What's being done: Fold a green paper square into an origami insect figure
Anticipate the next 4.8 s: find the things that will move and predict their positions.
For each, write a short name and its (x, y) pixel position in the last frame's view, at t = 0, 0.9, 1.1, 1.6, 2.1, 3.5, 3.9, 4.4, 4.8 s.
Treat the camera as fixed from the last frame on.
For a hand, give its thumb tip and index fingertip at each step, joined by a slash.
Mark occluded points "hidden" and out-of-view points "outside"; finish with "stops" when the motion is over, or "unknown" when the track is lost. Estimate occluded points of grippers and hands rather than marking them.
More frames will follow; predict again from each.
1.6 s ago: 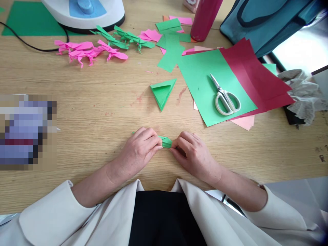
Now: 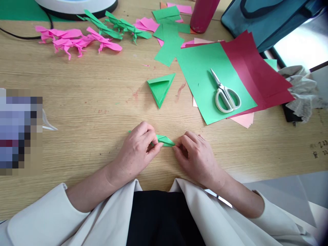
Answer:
left hand: (159, 141)/(156, 146) (159, 141)/(156, 146) (158, 141)/(155, 147) (158, 141)/(155, 146) (154, 140)/(157, 144) (154, 141)/(159, 143) (149, 144)/(163, 146) (153, 137)/(155, 140) (158, 146)/(160, 142)
right hand: (177, 146)/(180, 151) (176, 159)/(168, 148) (175, 159)/(169, 148) (179, 159)/(174, 148) (178, 158)/(173, 149) (183, 159)/(177, 150) (176, 147)/(173, 145) (168, 146)/(162, 143) (165, 146)/(165, 142)

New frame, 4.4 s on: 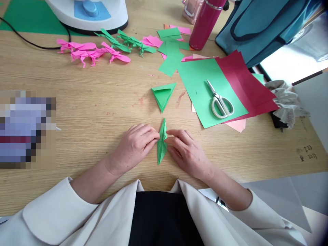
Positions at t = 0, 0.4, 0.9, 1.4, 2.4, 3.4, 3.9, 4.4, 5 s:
narrow folded green origami piece: (162, 141) (161, 143) (164, 138) (160, 137) (158, 138) (155, 138) stops
left hand: (156, 138)/(158, 141) (161, 146)/(163, 143) (155, 142)/(159, 142) (154, 144)/(158, 144) (150, 143)/(153, 146) (144, 138)/(146, 142) (146, 137)/(146, 142) (141, 137)/(142, 142) (137, 136)/(140, 140)
right hand: (170, 146)/(164, 144) (167, 146)/(166, 143) (170, 142)/(171, 140) (165, 145)/(163, 147) (163, 142)/(163, 147) (160, 140)/(162, 144) (160, 140)/(162, 144) (161, 139)/(161, 142) (163, 140)/(157, 142)

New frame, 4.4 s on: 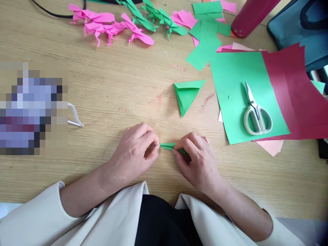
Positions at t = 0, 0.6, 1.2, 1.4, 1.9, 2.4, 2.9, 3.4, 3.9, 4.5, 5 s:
narrow folded green origami piece: (170, 146) (170, 146) (171, 145) (172, 145) (177, 148) (176, 147) (176, 146) (178, 147) (179, 147) (183, 148) (182, 150)
left hand: (154, 143)/(155, 148) (150, 142)/(153, 146) (156, 161)/(165, 146) (160, 168)/(167, 145) (168, 174)/(175, 147) (168, 180)/(175, 148) (169, 182)/(175, 151) (172, 184)/(174, 145) (182, 181)/(176, 142) (181, 178)/(177, 142) (176, 175)/(178, 143)
right hand: (177, 148)/(176, 151) (179, 150)/(172, 151) (179, 152)/(172, 153) (180, 153)/(172, 153) (186, 154)/(182, 158) (188, 155)/(185, 160) (187, 154)/(183, 160) (187, 154)/(184, 159) (187, 154)/(184, 160) (188, 154)/(187, 146) (186, 153)/(188, 149)

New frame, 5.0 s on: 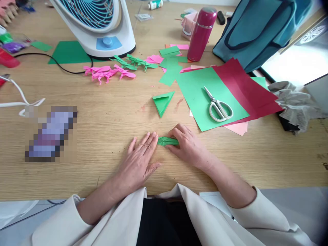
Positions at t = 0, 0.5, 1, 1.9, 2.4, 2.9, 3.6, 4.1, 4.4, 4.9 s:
narrow folded green origami piece: (163, 141) (166, 142) (170, 131) (164, 128) (166, 128) (168, 137) (168, 135) (168, 135) (168, 137) (170, 138)
left hand: (161, 162)/(158, 136) (164, 144)/(162, 147) (173, 135)/(164, 139) (169, 130)/(162, 132) (170, 131)/(163, 132) (169, 138)/(164, 133) (167, 137)/(163, 137) (167, 137)/(164, 136) (165, 139)/(164, 139) (162, 145)/(167, 146)
right hand: (168, 145)/(169, 140) (170, 145)/(170, 143) (171, 132)/(177, 131) (167, 133)/(169, 136) (163, 141)/(172, 145) (171, 127)/(176, 127) (173, 124)/(180, 126) (175, 122)/(181, 125) (173, 132)/(175, 130) (177, 134)/(175, 136)

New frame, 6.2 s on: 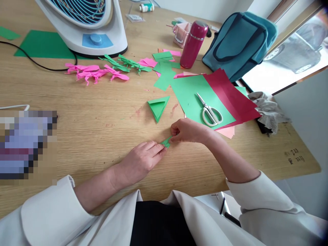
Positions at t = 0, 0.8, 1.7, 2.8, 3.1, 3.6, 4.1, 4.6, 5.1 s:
left hand: (159, 155)/(166, 152) (160, 156)/(167, 151) (160, 155)/(165, 152) (161, 155)/(165, 152) (163, 153)/(163, 154) (163, 151)/(168, 147) (163, 150)/(168, 149) (162, 151)/(172, 145) (163, 158)/(168, 147)
right hand: (172, 142)/(178, 139) (168, 143)/(174, 139) (174, 142)/(172, 144) (173, 145)/(172, 150) (176, 150)/(173, 152) (179, 152)/(172, 151) (180, 154)/(174, 152) (184, 156)/(178, 152) (172, 169)/(170, 147)

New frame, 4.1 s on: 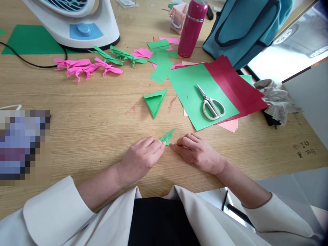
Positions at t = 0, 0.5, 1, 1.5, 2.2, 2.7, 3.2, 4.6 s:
narrow folded green origami piece: (166, 139) (166, 139) (165, 139) (165, 140) (165, 139) (163, 145) (163, 146) (163, 141)
left hand: (160, 147)/(165, 146) (159, 149)/(169, 142) (161, 155)/(166, 143) (162, 155)/(167, 143) (162, 154)/(168, 144) (152, 150)/(164, 147) (152, 150)/(163, 148) (156, 136)/(159, 132)
right hand: (178, 150)/(172, 149) (183, 152)/(177, 148) (170, 166)/(168, 143) (174, 168)/(175, 145) (172, 163)/(168, 147) (174, 155)/(166, 147) (173, 150)/(163, 146) (177, 151)/(165, 147)

